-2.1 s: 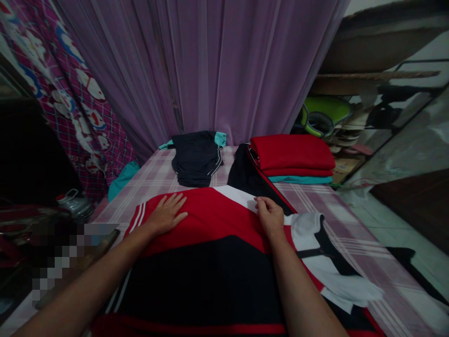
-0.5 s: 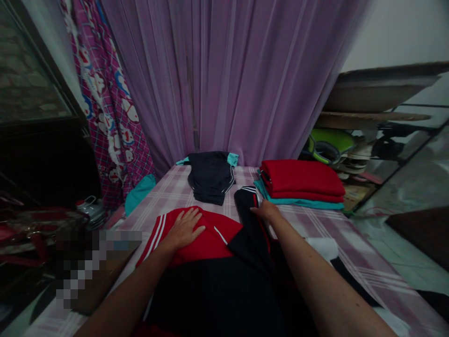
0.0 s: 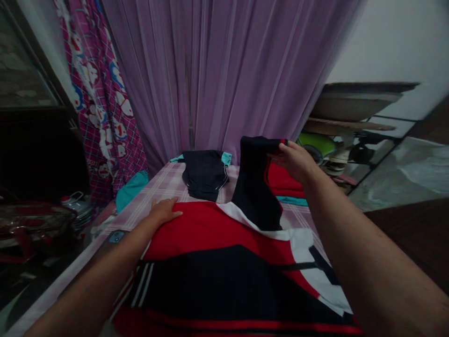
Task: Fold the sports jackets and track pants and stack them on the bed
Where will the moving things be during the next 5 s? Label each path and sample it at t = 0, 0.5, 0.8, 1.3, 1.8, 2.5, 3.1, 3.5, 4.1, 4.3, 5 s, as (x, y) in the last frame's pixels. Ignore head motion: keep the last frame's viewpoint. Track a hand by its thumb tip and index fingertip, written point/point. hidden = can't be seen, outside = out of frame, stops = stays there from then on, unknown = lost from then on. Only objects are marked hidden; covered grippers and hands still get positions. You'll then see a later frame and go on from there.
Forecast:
red and navy sports jacket with white collar: (223, 262) (231, 274) (227, 289) (223, 279) (223, 278) (225, 278) (222, 275) (226, 275) (232, 274) (239, 275) (241, 287)
left hand: (181, 212)/(178, 201) (158, 235)/(167, 236) (156, 252)/(165, 254) (161, 252)/(167, 251) (161, 247)/(163, 249) (168, 242)/(163, 246) (174, 223)/(173, 221) (180, 230)/(179, 224) outside/(282, 321) (258, 303)/(254, 298) (186, 280)/(178, 268)

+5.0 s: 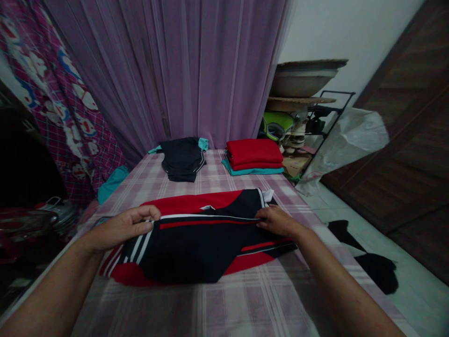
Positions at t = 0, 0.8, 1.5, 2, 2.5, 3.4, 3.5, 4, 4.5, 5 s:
left hand: (157, 227)/(155, 226) (141, 221)/(144, 210) (140, 215)/(145, 214) (157, 206)/(159, 201) (162, 212)/(161, 202) (162, 212)/(161, 202) (162, 212)/(161, 202) (167, 233)/(164, 229) (143, 193)/(142, 193) (144, 205)/(143, 200)
right hand: (259, 225)/(255, 226) (247, 221)/(241, 219) (253, 224)/(248, 226) (237, 201)/(235, 195) (251, 193)/(250, 188) (244, 192)/(242, 184) (242, 200)/(239, 192) (260, 217)/(249, 210) (249, 194)/(249, 194) (245, 190)/(248, 191)

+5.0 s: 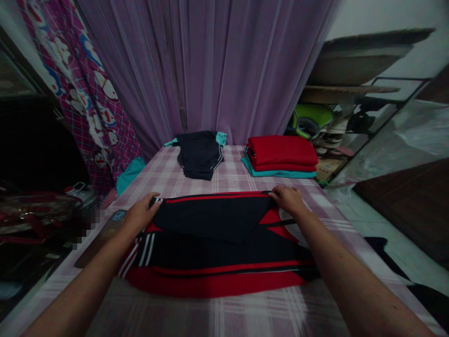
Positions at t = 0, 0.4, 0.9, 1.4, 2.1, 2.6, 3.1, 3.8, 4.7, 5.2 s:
red and navy sports jacket with white collar: (219, 240) (219, 238) (218, 238) (219, 238) (217, 236) (219, 236) (220, 237) (214, 240) (205, 214) (213, 216)
left hand: (160, 201)/(159, 194) (179, 205)/(178, 197) (193, 215)/(188, 199) (194, 215)/(188, 199) (195, 215)/(190, 200) (194, 214)/(189, 199) (184, 199)/(185, 197) (171, 209)/(165, 208) (169, 234)/(165, 225) (182, 248)/(177, 223)
right hand: (269, 194)/(272, 195) (237, 197)/(234, 189) (259, 201)/(263, 192) (256, 200)/(257, 191) (226, 230)/(227, 214) (251, 227)/(251, 213) (292, 218)/(296, 206) (292, 203)/(290, 198) (245, 207)/(248, 197) (245, 236)/(242, 211)

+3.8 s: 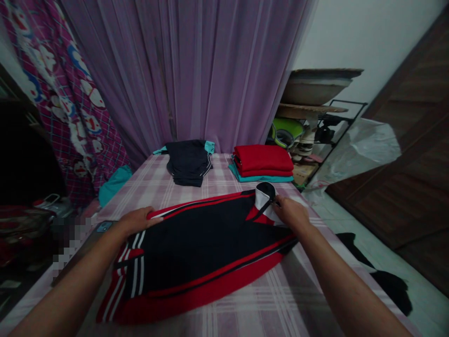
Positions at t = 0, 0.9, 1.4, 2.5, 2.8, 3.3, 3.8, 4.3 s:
red and navy sports jacket with white collar: (205, 245) (196, 220) (204, 221) (214, 237) (213, 214) (212, 211) (211, 211) (213, 229)
left hand: (161, 217)/(155, 217) (160, 242)/(154, 234) (174, 254)/(168, 231) (172, 296)/(184, 281) (185, 210)/(185, 210) (181, 216)/(176, 210) (176, 224)/(173, 217) (172, 239)/(170, 247)
right hand: (274, 205)/(273, 200) (233, 211)/(236, 201) (234, 238)/(231, 214) (263, 282)/(255, 284) (247, 207)/(240, 203) (249, 214)/(248, 203) (247, 223)/(247, 210) (254, 229)/(251, 223)

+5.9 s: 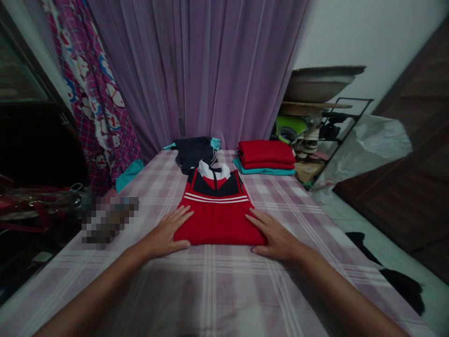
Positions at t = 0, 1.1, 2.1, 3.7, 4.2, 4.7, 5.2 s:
red and navy sports jacket with white collar: (217, 209) (217, 206) (216, 207) (218, 207) (223, 200) (267, 131) (268, 143)
left hand: (190, 242)/(193, 212) (188, 175)/(188, 183) (212, 199)/(206, 190) unknown
right hand: (253, 248)/(245, 215) (248, 179)/(244, 185) (218, 197)/(222, 188) (250, 214)/(251, 212) (253, 207)/(254, 198) (293, 136)/(299, 131) (285, 155)/(296, 153)

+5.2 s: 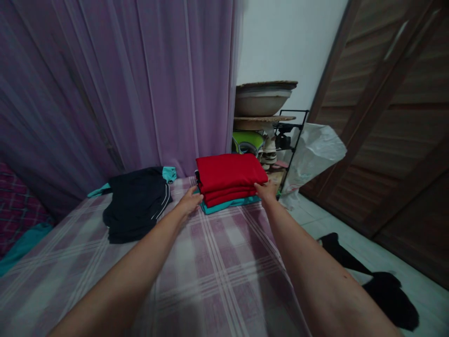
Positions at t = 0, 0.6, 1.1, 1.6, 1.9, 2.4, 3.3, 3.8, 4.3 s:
navy sports jacket with teal trim: (138, 202) (138, 202) (137, 201) (125, 261) (121, 295) (156, 270) (149, 303) (172, 264) (158, 264)
left hand: (206, 195)/(200, 186) (144, 237)/(145, 227) (131, 232)/(133, 234) outside outside outside outside/(101, 317) (106, 329)/(111, 315) outside
right hand: (253, 182)/(264, 177) (223, 230)/(220, 220) (219, 242)/(215, 237) (210, 281)/(206, 264) outside (250, 334)/(239, 305) outside (276, 280)/(270, 277) (342, 294)/(305, 284)

